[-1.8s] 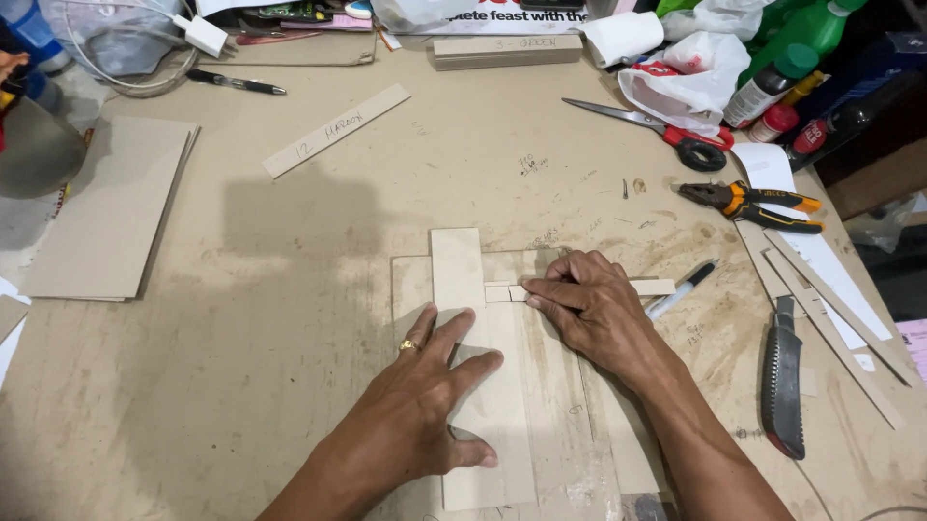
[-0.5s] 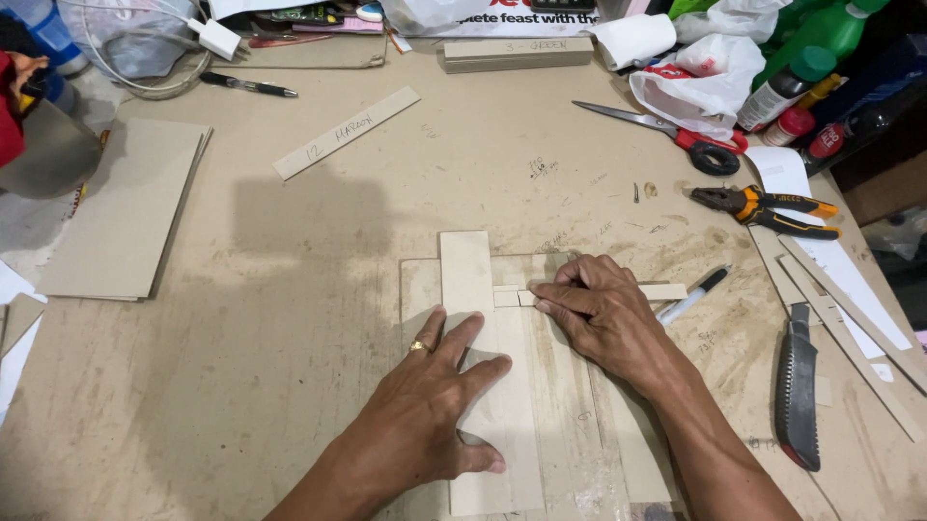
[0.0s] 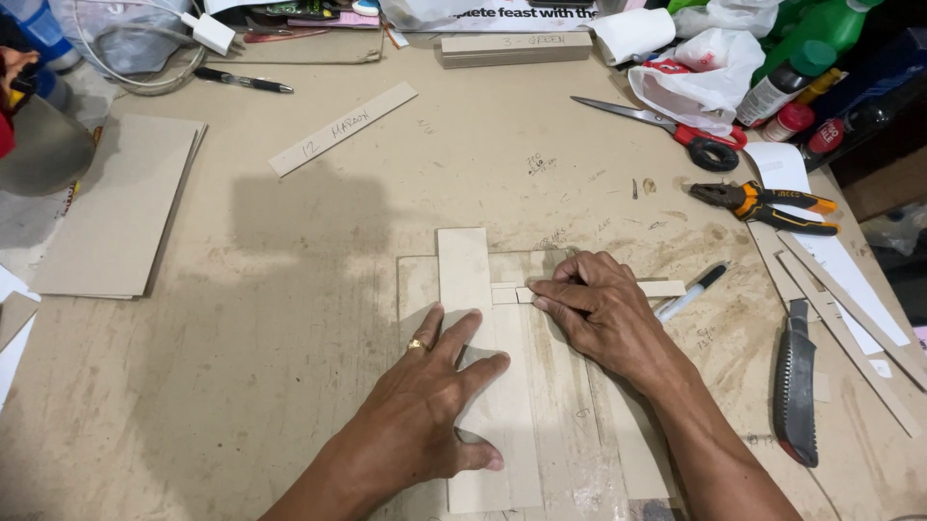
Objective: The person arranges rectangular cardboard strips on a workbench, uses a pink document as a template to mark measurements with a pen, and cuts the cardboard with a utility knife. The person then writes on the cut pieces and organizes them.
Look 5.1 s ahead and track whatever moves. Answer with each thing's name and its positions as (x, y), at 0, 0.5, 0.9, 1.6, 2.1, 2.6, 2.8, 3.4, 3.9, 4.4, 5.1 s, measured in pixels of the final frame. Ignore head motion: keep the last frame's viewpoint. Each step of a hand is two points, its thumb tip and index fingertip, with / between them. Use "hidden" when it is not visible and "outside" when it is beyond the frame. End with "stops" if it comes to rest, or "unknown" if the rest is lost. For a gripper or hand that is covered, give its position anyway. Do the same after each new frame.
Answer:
narrow cardboard gauge strip with tick marks: (589, 292) (589, 291) (588, 290) (589, 291) (644, 457) (626, 492) stops
left hand: (492, 474)/(502, 363) (492, 472)/(501, 363) (492, 472)/(500, 361) (493, 471)/(501, 359) (491, 467)/(489, 340) (502, 483)/(488, 342) (505, 482)/(488, 337) (499, 497)/(489, 360) outside/(487, 359) (488, 518)/(487, 356) (490, 515)/(489, 355)
right hand: (537, 305)/(526, 288) (537, 305)/(526, 288) (537, 304)/(526, 287) (535, 305)/(527, 288) (593, 474)/(585, 444) (575, 499)/(552, 471) (569, 499)/(545, 471) (560, 496)/(550, 483) stops

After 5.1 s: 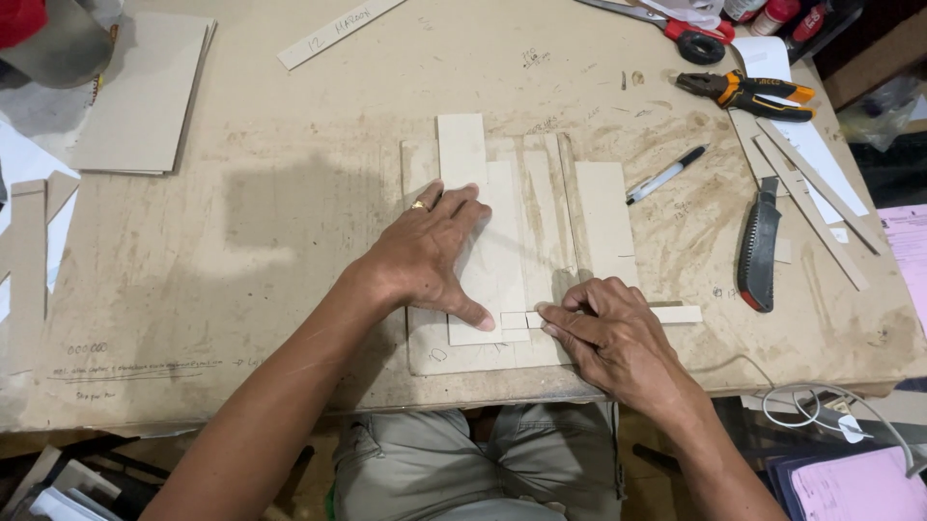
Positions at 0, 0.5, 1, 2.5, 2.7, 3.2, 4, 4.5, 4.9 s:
narrow cardboard gauge strip with tick marks: (601, 317) (601, 316) (600, 317) (612, 183) (586, 168) (577, 166) stops
right hand: (549, 328)/(541, 321) (549, 326)/(540, 319) (550, 328)/(539, 321) (560, 193)/(553, 179) (539, 175)/(529, 162) (530, 174)/(521, 162) stops

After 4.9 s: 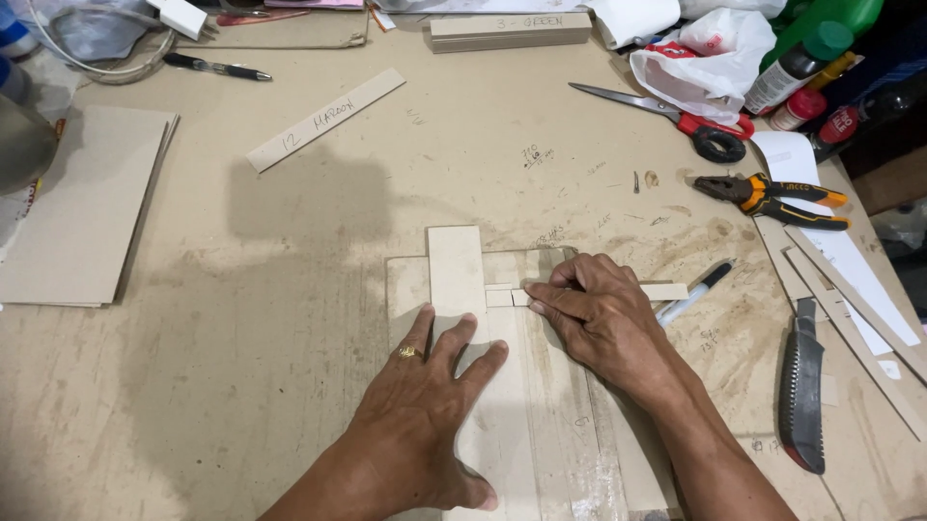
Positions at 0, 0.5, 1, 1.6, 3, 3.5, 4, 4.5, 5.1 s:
narrow cardboard gauge strip with tick marks: (587, 294) (621, 275) (627, 269) stops
gray and black utility knife: (802, 386) (802, 386) (802, 375) (774, 464) (592, 434) (504, 348) (497, 343) (496, 376) outside
left hand: (490, 511)/(503, 347) (489, 505)/(483, 328) (474, 506)/(481, 345) (476, 516)/(483, 345) (477, 509)/(476, 333) (478, 502)/(477, 328) (479, 502)/(479, 327) (453, 511)/(470, 346) (478, 505)/(475, 356)
right hand: (532, 307)/(522, 288) (574, 282)/(554, 266) (793, 404)/(825, 362) (774, 478)/(760, 446) (590, 467)/(606, 389) (506, 372)/(515, 310) (499, 371)/(507, 308) (490, 412)/(499, 350) outside

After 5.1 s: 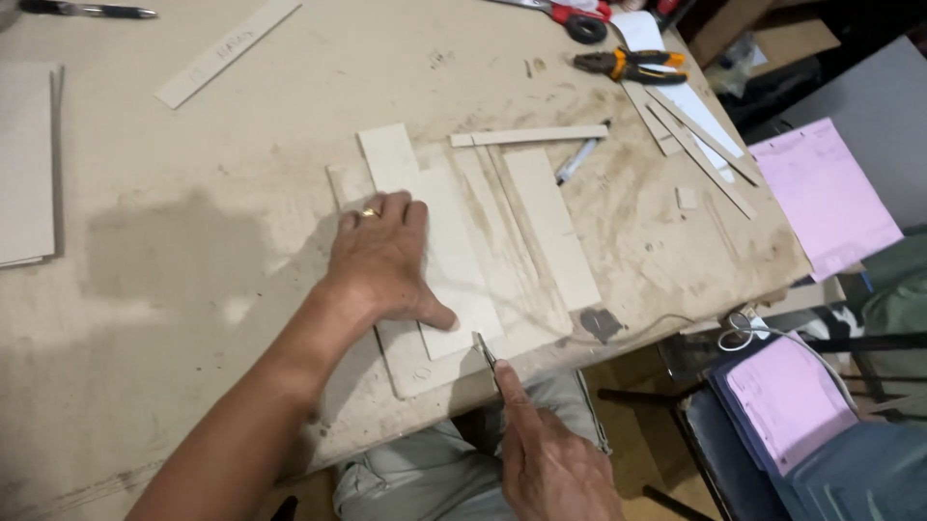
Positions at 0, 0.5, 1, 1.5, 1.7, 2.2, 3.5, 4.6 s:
gray and black utility knife: (501, 381) (539, 401) (464, 227) (438, 205) (431, 206) (455, 273) (437, 207) (501, 384)
right hand: (508, 432)/(503, 363) (539, 435)/(542, 374) (468, 248)/(463, 203) (444, 225)/(438, 185) (439, 226)/(434, 190) (468, 300)/(459, 255) (444, 227)/(440, 190) (523, 423)/(512, 366)

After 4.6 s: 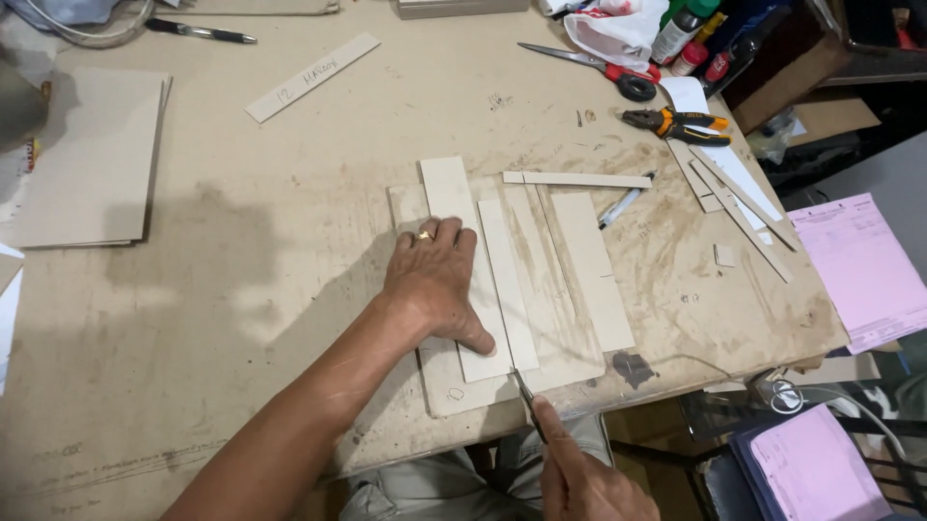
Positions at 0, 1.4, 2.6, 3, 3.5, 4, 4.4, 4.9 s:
gray and black utility knife: (533, 411) (738, 318) stops
translucent pen with black tip: (623, 203) (674, 192) (734, 345) (651, 360) (677, 352) (643, 376) (643, 369) (657, 364)
cardboard strip labeled 11 Maroon: (508, 282) (600, 306) (609, 403) (602, 395) (613, 392) (609, 390) (617, 385) (618, 385)
left hand: (490, 357)/(468, 253) (580, 346)/(560, 287) (537, 421)/(545, 392) (549, 440)/(550, 411) (550, 437)/(552, 411) stops
right hand: (548, 454)/(542, 396) (624, 230)/(611, 221) (665, 335)/(650, 329) (597, 363)/(587, 363) (612, 361)/(601, 361) (587, 379)/(576, 379) (591, 377)/(579, 377) (599, 367)/(587, 366)

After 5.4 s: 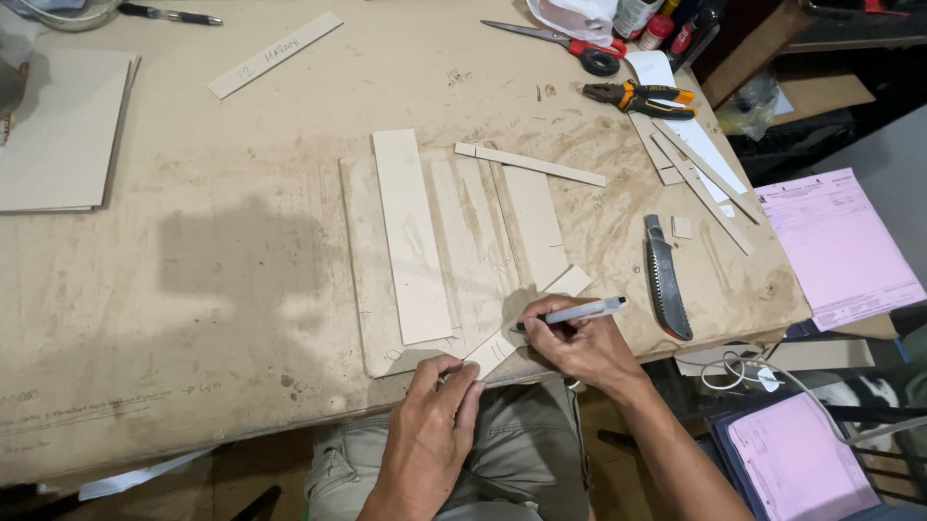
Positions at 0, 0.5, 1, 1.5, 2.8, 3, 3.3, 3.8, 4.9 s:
translucent pen with black tip: (571, 314) (576, 309) (583, 305) (584, 303) (594, 289) (603, 291) (605, 285) (608, 285) (664, 287)
cardboard strip labeled 11 Maroon: (517, 329) (517, 328) (519, 329) (518, 329) (517, 328) (517, 329) (518, 329) (516, 331) (263, 52)
left hand: (476, 388)/(477, 365) (478, 388)/(477, 365) (479, 387)/(477, 364) (478, 388)/(478, 365) (478, 388)/(477, 363) (479, 388)/(477, 363) (479, 388)/(477, 364) (479, 389)/(477, 363) (238, 112)/(220, 84)
right hand: (528, 323)/(519, 326) (535, 326)/(525, 328) (543, 319)/(531, 323) (540, 320)/(533, 325) (557, 299)/(549, 309) (560, 297)/(552, 300) (561, 299)/(551, 306) (565, 295)/(560, 306) (616, 286)/(610, 290)

